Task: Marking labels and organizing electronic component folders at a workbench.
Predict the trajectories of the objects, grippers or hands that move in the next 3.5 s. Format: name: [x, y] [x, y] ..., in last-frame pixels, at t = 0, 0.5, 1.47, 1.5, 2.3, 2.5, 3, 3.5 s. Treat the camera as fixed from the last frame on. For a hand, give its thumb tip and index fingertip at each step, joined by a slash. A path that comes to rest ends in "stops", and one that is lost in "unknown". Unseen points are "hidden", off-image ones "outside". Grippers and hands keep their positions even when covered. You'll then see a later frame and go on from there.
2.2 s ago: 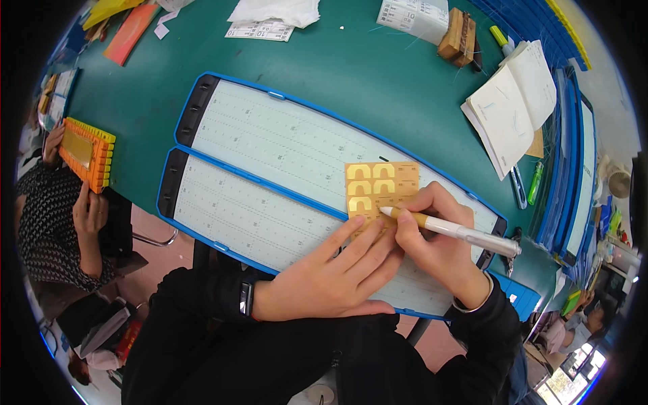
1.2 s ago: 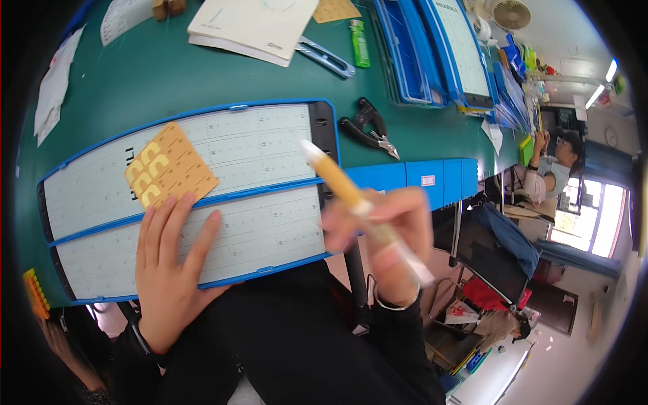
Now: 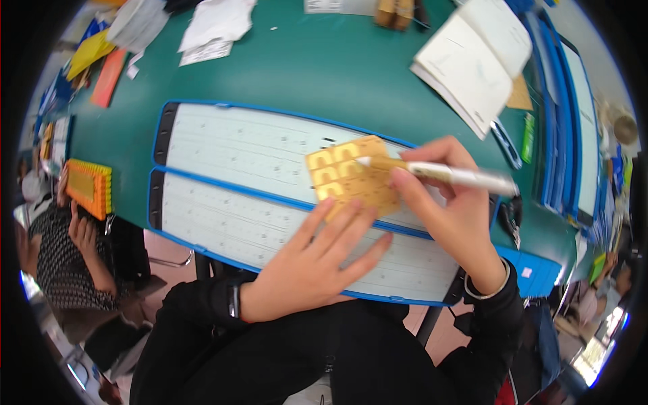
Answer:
white pen with tan grip: [440, 173] [428, 194] [432, 190] [434, 190] [433, 183] [433, 182] [425, 184] [428, 177]
yellow sticker sheet: [352, 177] [358, 185] [337, 176] [337, 175] [337, 177] [338, 176] [338, 177] hidden
left hand: [348, 291]/[384, 236] [354, 270]/[382, 239] [347, 286]/[372, 237] [348, 286]/[372, 237] [341, 279]/[372, 234] stops
right hand: [397, 175]/[402, 157] [386, 183]/[393, 176] [379, 173]/[398, 177] [378, 173]/[397, 177] [377, 170]/[384, 169] [379, 166]/[378, 159] [369, 176]/[371, 158] [367, 180]/[373, 165]

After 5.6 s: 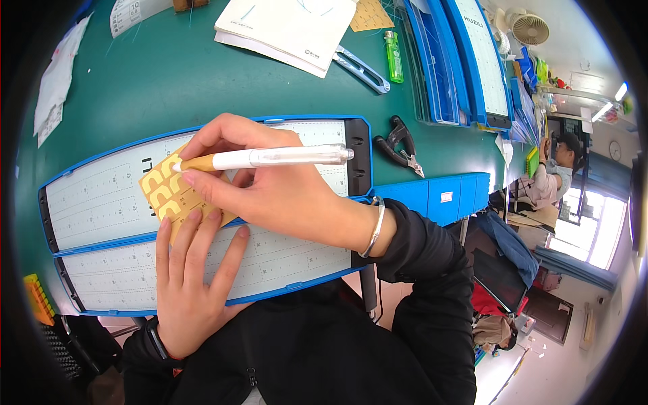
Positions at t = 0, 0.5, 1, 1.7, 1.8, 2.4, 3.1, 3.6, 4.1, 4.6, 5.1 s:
white pen with tan grip: [261, 158] [261, 158] [260, 158] [260, 158] [260, 158] [259, 158] [263, 157] [284, 162] [291, 173] stops
yellow sticker sheet: [187, 187] [187, 187] [188, 187] [188, 187] [188, 187] [187, 186] [190, 184] [210, 188] [216, 185] stops
left hand: [255, 283]/[237, 235] [255, 285]/[237, 235] [254, 284]/[237, 235] [241, 285]/[239, 233] [241, 285]/[239, 233] [253, 282]/[237, 234] [255, 282]/[240, 233] [249, 279]/[249, 232] [253, 272]/[256, 233] stops

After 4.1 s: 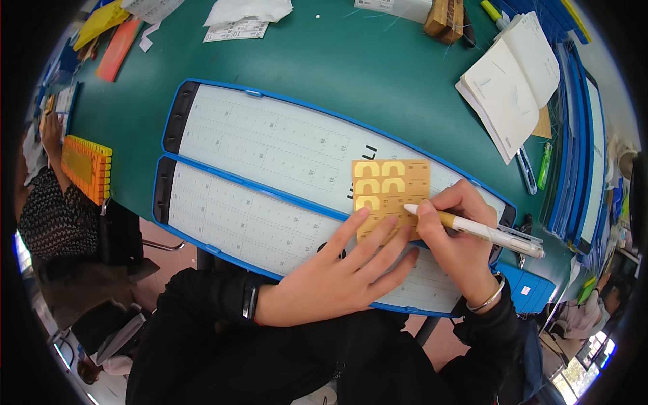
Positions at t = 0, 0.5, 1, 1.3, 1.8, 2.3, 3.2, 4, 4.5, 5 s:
yellow sticker sheet: [391, 197] [392, 199] [391, 198] [391, 198] [391, 198] [391, 198] [392, 199] [405, 193] stops

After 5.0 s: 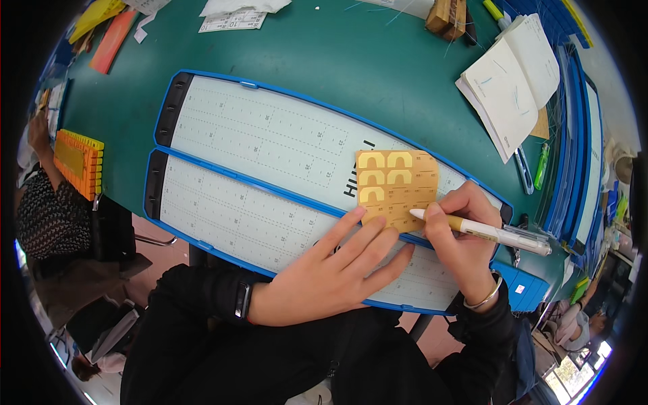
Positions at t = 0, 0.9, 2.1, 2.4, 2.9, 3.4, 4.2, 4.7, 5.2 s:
white pen with tan grip: [482, 231] [480, 232] [517, 149] [488, 128] stops
yellow sticker sheet: [397, 189] [394, 191] [398, 188] [404, 189] [416, 230] [378, 246] [140, 73] stops
small yellow U-shaped sticker: hidden hidden hidden hidden hidden hidden [385, 309] [198, 152] hidden
left hand: [361, 293]/[406, 252] [368, 284]/[404, 252] [365, 297]/[410, 251] [366, 298]/[406, 254] [379, 305]/[401, 263] [373, 301]/[379, 286] [366, 337]/[387, 290] [191, 160]/[186, 127] [149, 81]/[147, 57]
right hand: [429, 207]/[441, 215] [420, 212]/[435, 219] [529, 151]/[552, 128] [450, 203]/[463, 166] [432, 274]/[490, 219] [399, 308]/[404, 303] [410, 309]/[410, 314] [452, 259]/[466, 238] [473, 239]/[478, 215]

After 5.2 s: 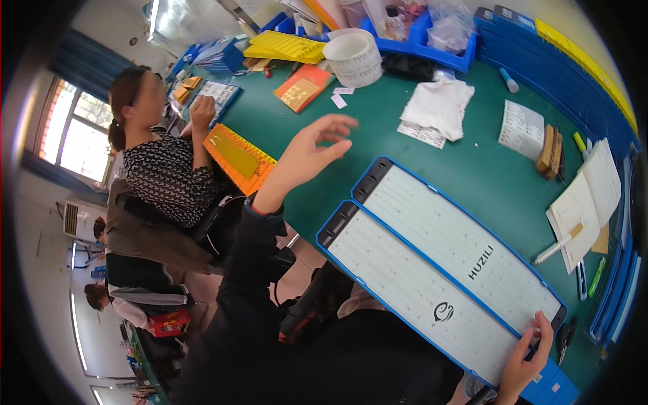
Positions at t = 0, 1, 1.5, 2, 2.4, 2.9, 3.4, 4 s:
orange-red card: [304, 87] [299, 88] [281, 73] outside [346, 2] outside outside outside
left hand: [347, 147]/[346, 127] [314, 101]/[297, 82] [249, 73]/[250, 41] [275, 4]/outside outside outside outside outside
right hand: [531, 333]/[540, 314] [520, 329]/[531, 311] [516, 331]/[528, 312] [513, 331]/[530, 311] [519, 333]/[532, 313] [524, 328]/[533, 310] stops

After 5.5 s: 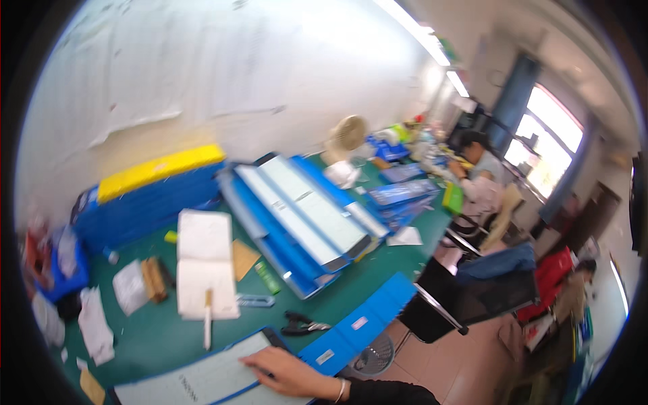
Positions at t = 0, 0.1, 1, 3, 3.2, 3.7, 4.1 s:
right hand: [259, 371]/[246, 358] [265, 367]/[252, 356] [277, 354]/[262, 344] stops

